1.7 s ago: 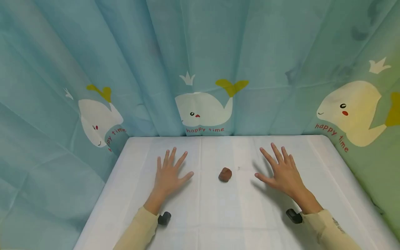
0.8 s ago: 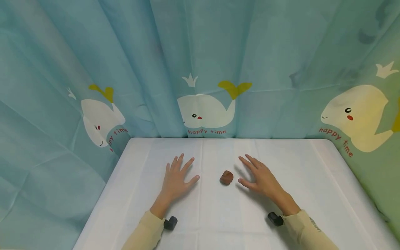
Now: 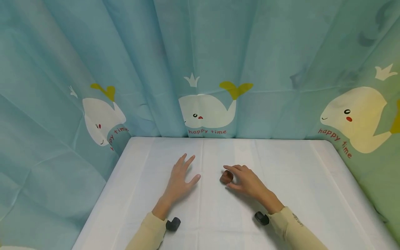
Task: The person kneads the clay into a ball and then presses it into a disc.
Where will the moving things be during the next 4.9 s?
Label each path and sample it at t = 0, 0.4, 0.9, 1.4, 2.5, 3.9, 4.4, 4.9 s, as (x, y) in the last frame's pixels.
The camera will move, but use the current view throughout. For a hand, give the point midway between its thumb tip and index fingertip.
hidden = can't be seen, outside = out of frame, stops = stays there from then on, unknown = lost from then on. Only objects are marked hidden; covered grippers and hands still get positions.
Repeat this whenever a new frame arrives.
brown clay lump: (226, 177) (227, 177) (227, 178) (229, 173) (223, 170) (218, 173) (219, 173) (223, 174)
left hand: (196, 166) (197, 165) (198, 164) (198, 159) (205, 149) (211, 148) (213, 149) (217, 150)
right hand: (226, 177) (226, 178) (227, 178) (229, 174) (223, 171) (220, 158) (219, 155) (225, 149)

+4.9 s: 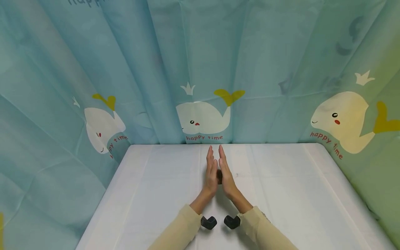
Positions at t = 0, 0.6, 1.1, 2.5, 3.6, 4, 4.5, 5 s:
left hand: (213, 154) (213, 153) (210, 150) (217, 150) (215, 146) (220, 151) (217, 151) (213, 143)
right hand: (220, 152) (223, 151) (223, 151) (228, 148) (225, 149) (230, 145) (227, 146) (226, 149)

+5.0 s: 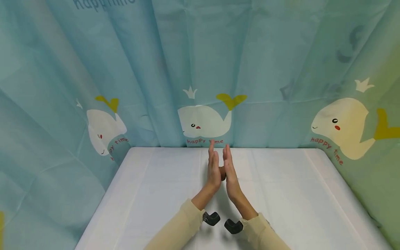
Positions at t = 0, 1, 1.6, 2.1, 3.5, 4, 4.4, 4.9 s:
left hand: (214, 146) (213, 148) (223, 156) (213, 149) (220, 151) (221, 151) (217, 148) (223, 154)
right hand: (227, 152) (226, 153) (232, 149) (223, 156) (229, 151) (230, 149) (227, 152) (235, 149)

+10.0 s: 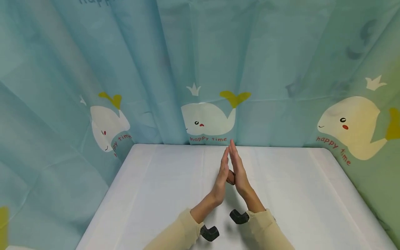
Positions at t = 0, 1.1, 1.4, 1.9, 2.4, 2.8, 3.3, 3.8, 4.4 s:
left hand: (226, 155) (221, 149) (219, 146) (226, 153) (217, 145) (221, 147) (224, 151) (218, 145) (223, 151)

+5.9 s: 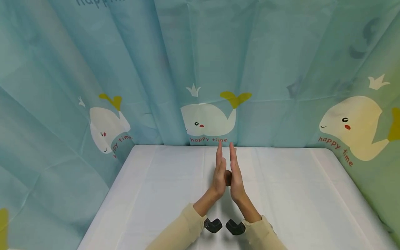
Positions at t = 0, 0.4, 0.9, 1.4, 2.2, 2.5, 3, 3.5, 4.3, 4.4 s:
left hand: (222, 150) (227, 157) (224, 152) (229, 157) (226, 156) (218, 148) (218, 149) (217, 146) stops

